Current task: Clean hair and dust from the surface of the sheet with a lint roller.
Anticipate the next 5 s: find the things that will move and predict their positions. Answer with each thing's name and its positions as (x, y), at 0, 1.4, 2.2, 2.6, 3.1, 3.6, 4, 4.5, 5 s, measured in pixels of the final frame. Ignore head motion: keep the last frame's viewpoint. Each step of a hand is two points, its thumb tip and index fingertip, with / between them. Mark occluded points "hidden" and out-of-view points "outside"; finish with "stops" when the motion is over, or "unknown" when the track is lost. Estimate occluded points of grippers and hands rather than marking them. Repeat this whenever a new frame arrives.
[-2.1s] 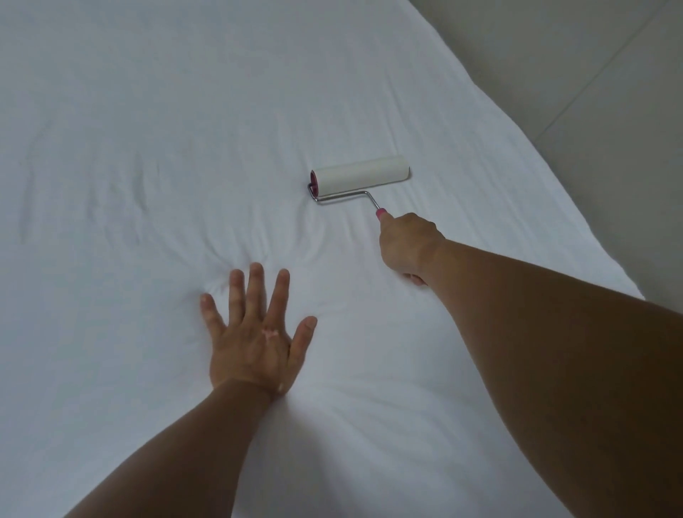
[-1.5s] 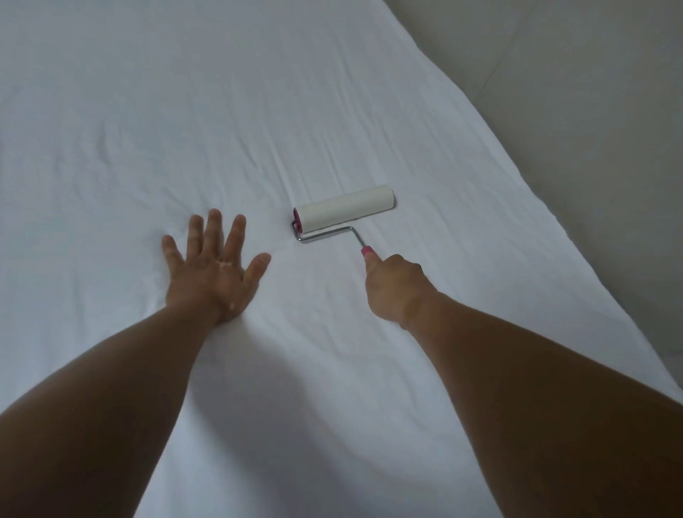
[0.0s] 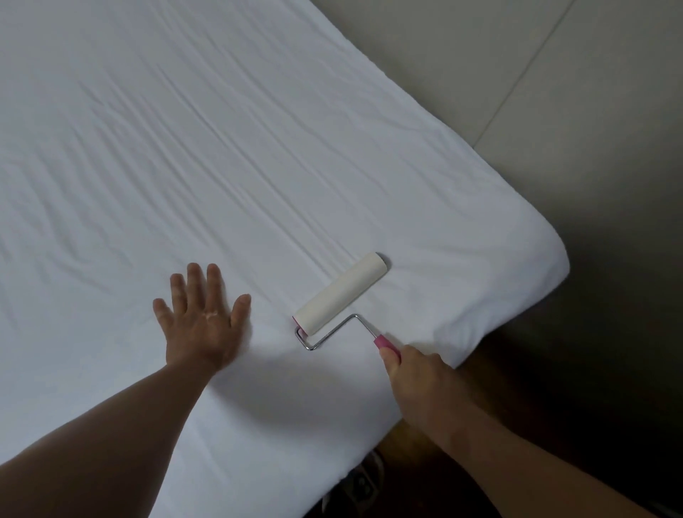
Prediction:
white lint roller with pink handle: (341, 293) (371, 396) (59, 83) (66, 85) (107, 134) (147, 185) (179, 234) (237, 309) (291, 384)
left hand: (241, 296)/(209, 268) (207, 348)/(208, 313) (93, 219)/(66, 200) (99, 225)/(72, 205) (91, 219)/(63, 197) (84, 242)/(65, 215) (103, 302)/(87, 268) (141, 356)/(115, 321) (167, 383)/(136, 344)
right hand: (391, 412)/(390, 367) (424, 500)/outside (115, 122)/(99, 104) (110, 135)/(103, 118) (151, 187)/(143, 164) (194, 244)/(183, 214) (226, 300)/(218, 266) (286, 380)/(287, 344) (342, 457)/(352, 438)

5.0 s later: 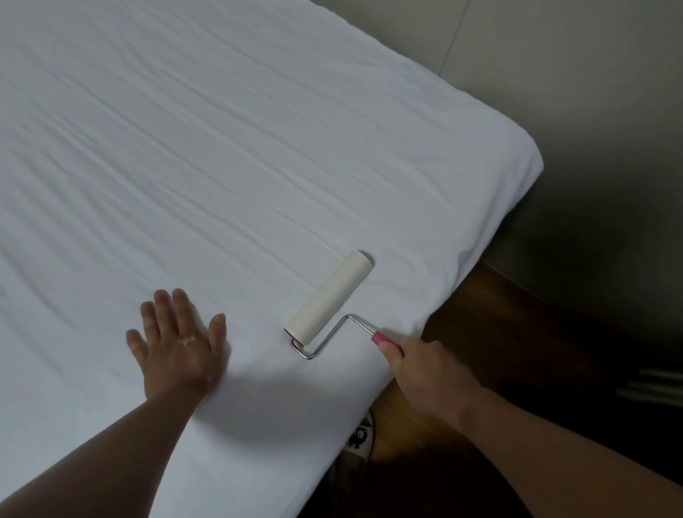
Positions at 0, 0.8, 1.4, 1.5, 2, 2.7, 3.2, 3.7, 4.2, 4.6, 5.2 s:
white lint roller with pink handle: (330, 297) (421, 385) outside outside outside (13, 180) (98, 247) (199, 325) (285, 404) (352, 474) outside
left hand: (215, 318)/(174, 295) (222, 323)/(180, 302) outside outside outside outside (14, 343)/outside (57, 381)/(20, 361) (111, 429)/(69, 405) (114, 431)/(91, 418) outside
right hand: (393, 340)/(394, 332) (493, 429)/(518, 463) (69, 228)/(75, 217) (7, 196)/outside outside (70, 209)/(65, 194) (153, 289)/(146, 263) (260, 377)/(245, 339) (354, 474)/(332, 425) outside/(397, 474) outside

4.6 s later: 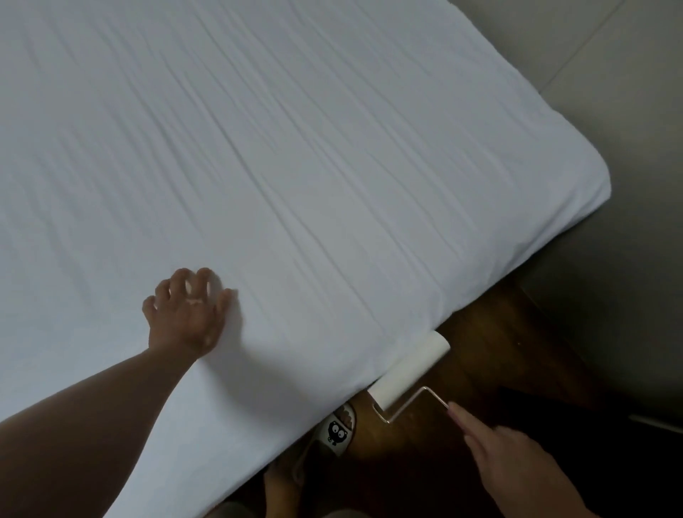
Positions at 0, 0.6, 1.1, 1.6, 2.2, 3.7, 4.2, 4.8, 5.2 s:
white lint roller with pink handle: (409, 371) (111, 132) (50, 33) (90, 76) (143, 153) (311, 402) (282, 417) outside outside
left hand: (228, 291)/(208, 279) (56, 196)/(31, 178) (69, 201)/(45, 181) (61, 197)/(36, 175) (63, 206)/(36, 185) (154, 351)/(121, 320) (123, 332)/(104, 315) outside outside
right hand: (456, 421)/(448, 376) (159, 174)/(156, 149) (101, 74)/(95, 76) (127, 106)/(123, 100) (187, 198)/(177, 175) (352, 475)/(350, 428) (322, 510)/(319, 455) (20, 175)/(25, 167) outside

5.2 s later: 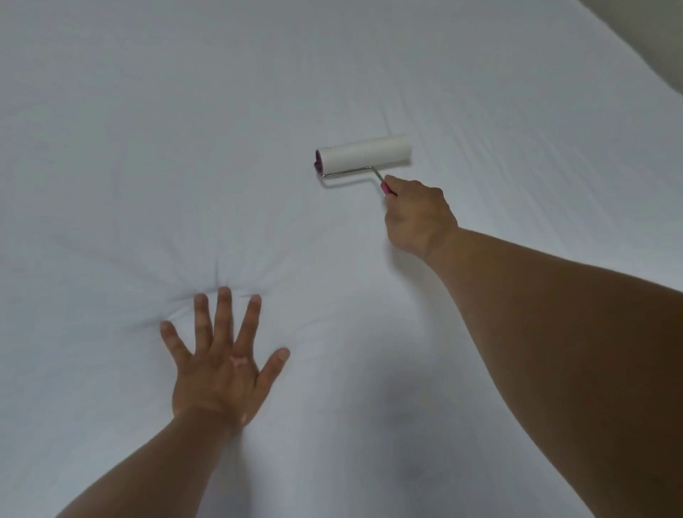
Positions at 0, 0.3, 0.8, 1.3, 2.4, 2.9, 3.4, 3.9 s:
white lint roller with pink handle: (364, 155) (371, 181) (414, 274) (463, 375) outside outside outside (295, 352)
left hand: (279, 346)/(247, 298) (277, 346)/(245, 300) (282, 352)/(251, 298) (293, 412)/(253, 349) outside outside outside (151, 405)/(139, 341)
right hand: (396, 203)/(390, 205) (397, 232)/(390, 221) (451, 329)/(439, 316) (510, 465)/(495, 419) outside outside outside (345, 441)/(350, 390)

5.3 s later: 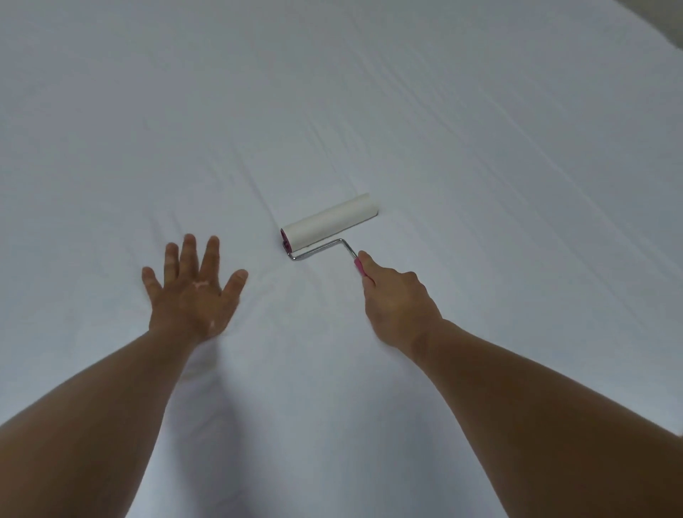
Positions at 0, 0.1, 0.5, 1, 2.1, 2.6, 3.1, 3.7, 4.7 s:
white lint roller with pink handle: (330, 222) (343, 243) (410, 342) (498, 488) (320, 381) (130, 108) (162, 149) (206, 245) outside
left hand: (240, 272)/(211, 239) (250, 291)/(220, 254) (285, 356)/(249, 317) (323, 444)/(287, 392) (204, 358)/(201, 324) (64, 274)/(42, 238) (64, 274)/(40, 238) (70, 312)/(56, 273) outside
right hand: (369, 273)/(362, 254) (384, 298)/(377, 275) (462, 422)/(450, 376) outside (383, 508)/(378, 429) (176, 149)/(175, 159) (199, 182)/(209, 184) (246, 298)/(252, 297) outside

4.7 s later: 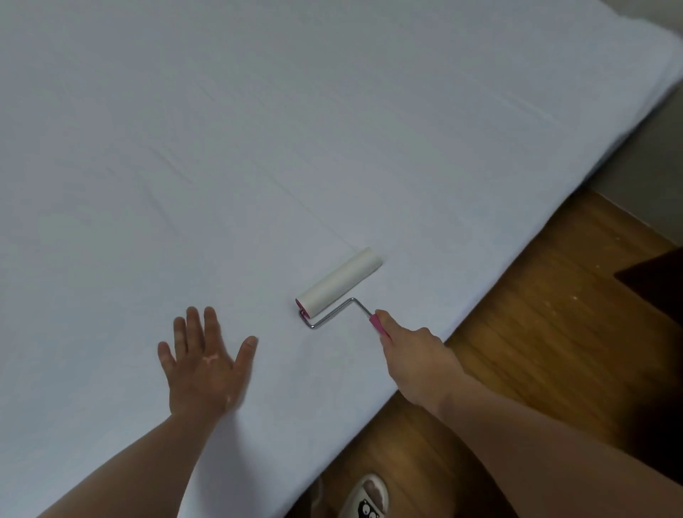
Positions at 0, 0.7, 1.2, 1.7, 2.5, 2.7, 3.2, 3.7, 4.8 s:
white lint roller with pink handle: (339, 282) (404, 365) (356, 356) (51, 150) (62, 155) (84, 180) (141, 249) (218, 336) (289, 495)
left hand: (247, 337)/(205, 312) (272, 369)/(226, 329) (217, 338)/(209, 321) (39, 240)/(28, 218) (49, 246)/(40, 224) (39, 242)/(31, 219) (65, 299)/(50, 271) (102, 362)/(82, 329) (112, 374)/(106, 359)
right hand: (397, 351)/(384, 309) (456, 430)/(449, 392) (417, 438)/(406, 388) (87, 174)/(108, 181) (97, 177)/(109, 179) (122, 206)/(132, 207) (177, 283)/(189, 278) (270, 388)/(272, 355) outside/(344, 511)

